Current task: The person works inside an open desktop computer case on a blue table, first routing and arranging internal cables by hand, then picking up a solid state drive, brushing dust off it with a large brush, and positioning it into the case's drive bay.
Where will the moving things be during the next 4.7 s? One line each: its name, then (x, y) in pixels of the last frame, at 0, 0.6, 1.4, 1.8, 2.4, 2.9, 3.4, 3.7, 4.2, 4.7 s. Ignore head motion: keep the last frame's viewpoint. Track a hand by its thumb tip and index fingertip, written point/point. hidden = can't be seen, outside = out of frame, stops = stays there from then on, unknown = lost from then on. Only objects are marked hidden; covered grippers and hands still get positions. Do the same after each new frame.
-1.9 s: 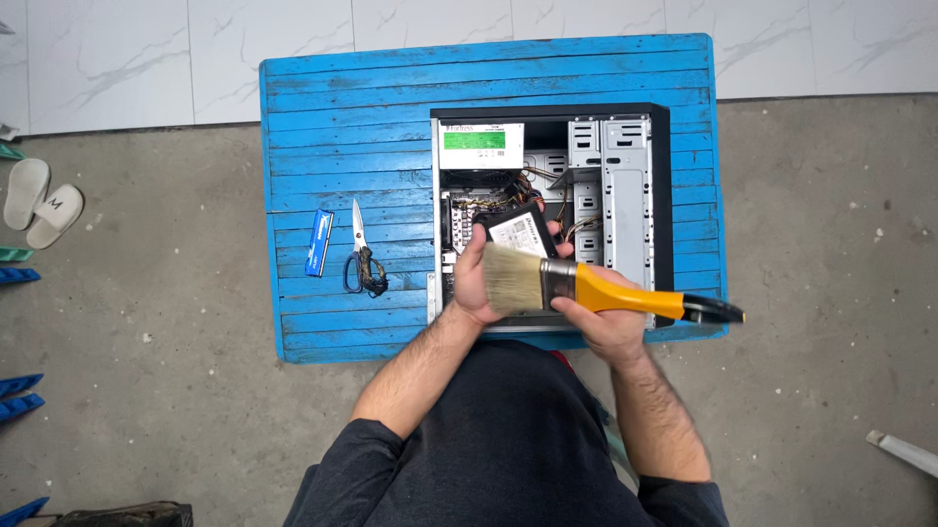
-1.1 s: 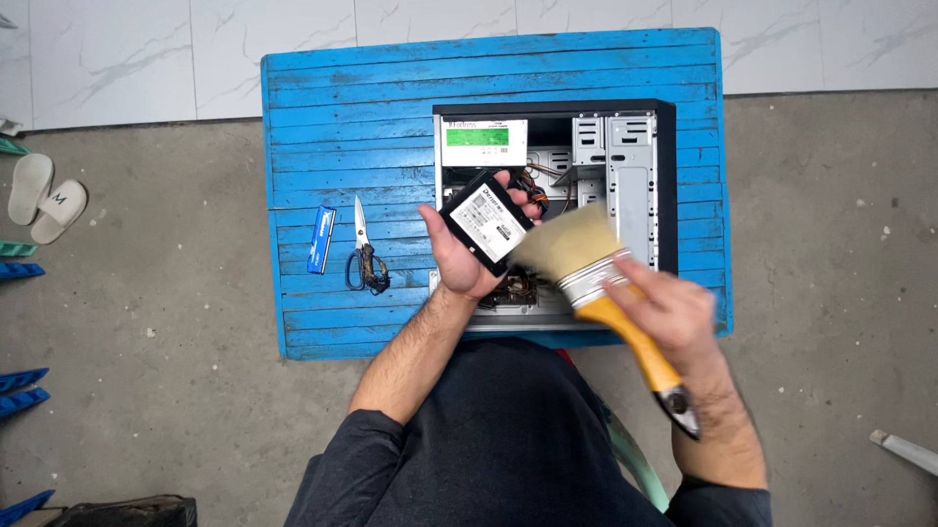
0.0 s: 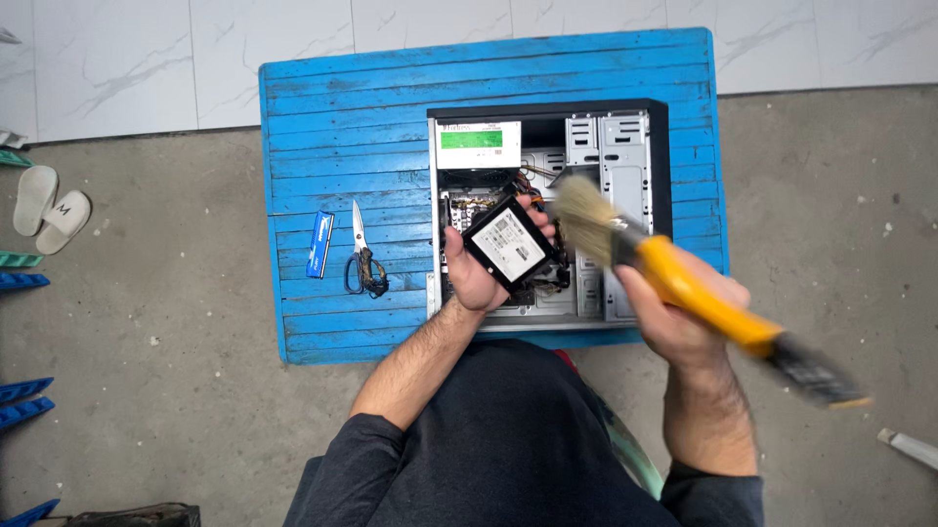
black solid state drive: (509, 244) (510, 252) (512, 255) (508, 254) (500, 252) (495, 249) (407, 261) (367, 287) (346, 297) (358, 286)
large yellow-handled brush: (677, 278) (655, 299) (688, 265) (685, 267) (679, 304) (625, 291) (565, 195) (427, 173) (406, 223) (441, 234)
left hand: (442, 229)/(527, 200) (454, 230)/(537, 207) (454, 223)/(534, 210) (445, 228)/(527, 211) (433, 233)/(517, 203) (435, 230)/(514, 202) (344, 268)/(398, 222) (350, 282)/(351, 254) (358, 310)/(336, 265) (364, 304)/(349, 256)
right hand: (612, 278)/(628, 262) (588, 286)/(597, 276) (622, 267)/(630, 255) (627, 263)/(647, 245) (616, 300)/(623, 287) (585, 291)/(596, 272) (519, 210)/(531, 188) (420, 198)/(425, 190) (411, 240)/(414, 235) (446, 255)/(453, 250)

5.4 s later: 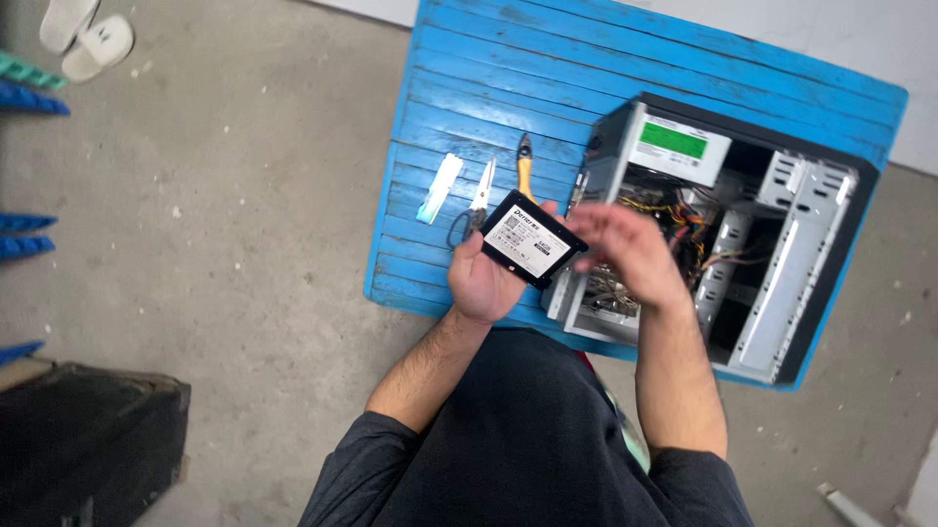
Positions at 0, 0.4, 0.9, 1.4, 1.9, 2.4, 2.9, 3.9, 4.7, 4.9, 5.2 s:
black solid state drive: (529, 242) (608, 264) (641, 303) (609, 268) (611, 250) (629, 230) (644, 235) (654, 227) stops
multicolored power cable with black connectors: (698, 268) (698, 268) (698, 268) (698, 268) (666, 249) (660, 254) (665, 246) (648, 262) stops
left hand: (477, 232)/(531, 198) (574, 244)/(588, 227) (605, 286)/(613, 267) (597, 262)/(598, 250) (600, 249)/(599, 234) (619, 227)/(619, 217) (624, 245)/(643, 245) (634, 230)/(655, 236) stops
right hand: (594, 234)/(575, 213) (640, 298)/(639, 271) (670, 340)/(678, 334) (671, 305)/(680, 284) (646, 257)/(682, 254) (660, 251)/(657, 258) (678, 241)/(662, 248) (653, 256)/(647, 257) (643, 257)/(641, 259) (643, 257)/(642, 259) (646, 254)/(646, 253)

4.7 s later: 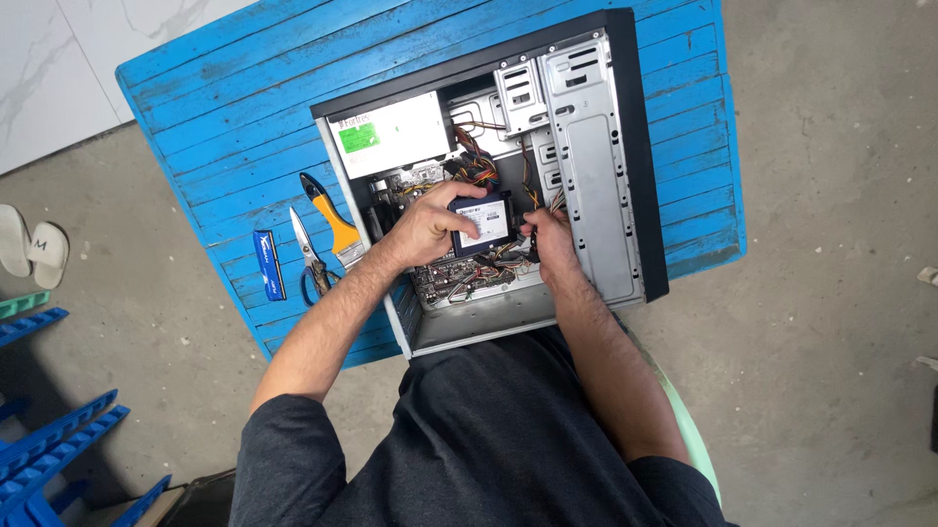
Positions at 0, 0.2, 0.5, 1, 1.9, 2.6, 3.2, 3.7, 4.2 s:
black solid state drive: (482, 222) (480, 221) (478, 220) (488, 219) (523, 234) (561, 256) (567, 230) (553, 239) (547, 241)
multicolored power cable with black connectors: (536, 217) (536, 219) (535, 219) (538, 221) (530, 260) (537, 200) (541, 217) (531, 208) (523, 190)
left hand: (458, 230)/(477, 237) (461, 233)/(476, 235) (460, 231)/(474, 231) (474, 231)/(486, 227) (524, 239)/(524, 213) (546, 196)/(558, 206) (532, 186)/(552, 203) (533, 193)/(551, 193) (527, 190)/(548, 190)
right hand: (530, 214)/(532, 215) (529, 215)/(531, 216) (524, 216)/(525, 214) (537, 211)/(531, 214) (542, 257)/(550, 250) (557, 291)/(594, 247) (576, 228)/(580, 220) (558, 259)/(592, 216) (547, 287)/(582, 243)

